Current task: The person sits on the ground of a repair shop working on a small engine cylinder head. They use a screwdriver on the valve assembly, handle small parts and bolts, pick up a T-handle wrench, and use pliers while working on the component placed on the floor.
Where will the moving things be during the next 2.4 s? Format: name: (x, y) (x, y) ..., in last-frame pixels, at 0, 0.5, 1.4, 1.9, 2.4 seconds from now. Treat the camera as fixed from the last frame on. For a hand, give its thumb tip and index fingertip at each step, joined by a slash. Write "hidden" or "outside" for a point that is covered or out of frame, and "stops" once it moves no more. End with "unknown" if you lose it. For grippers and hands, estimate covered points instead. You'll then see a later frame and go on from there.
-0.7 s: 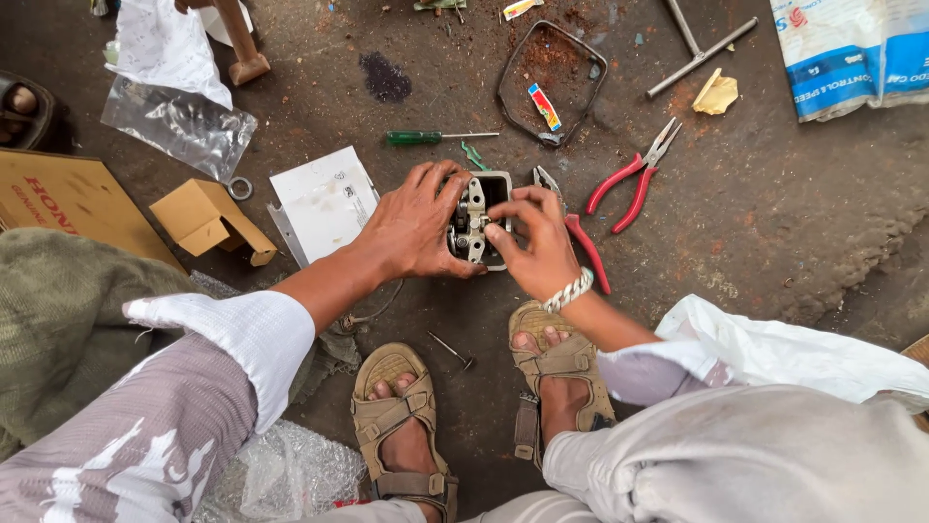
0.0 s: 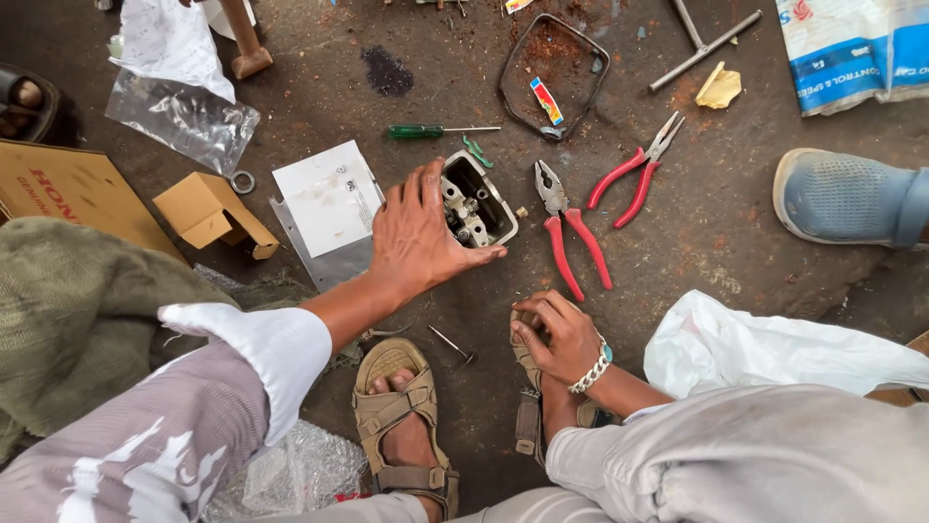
left hand: (499, 259)/(433, 159) (500, 261)/(435, 172) (500, 229)/(443, 181) stops

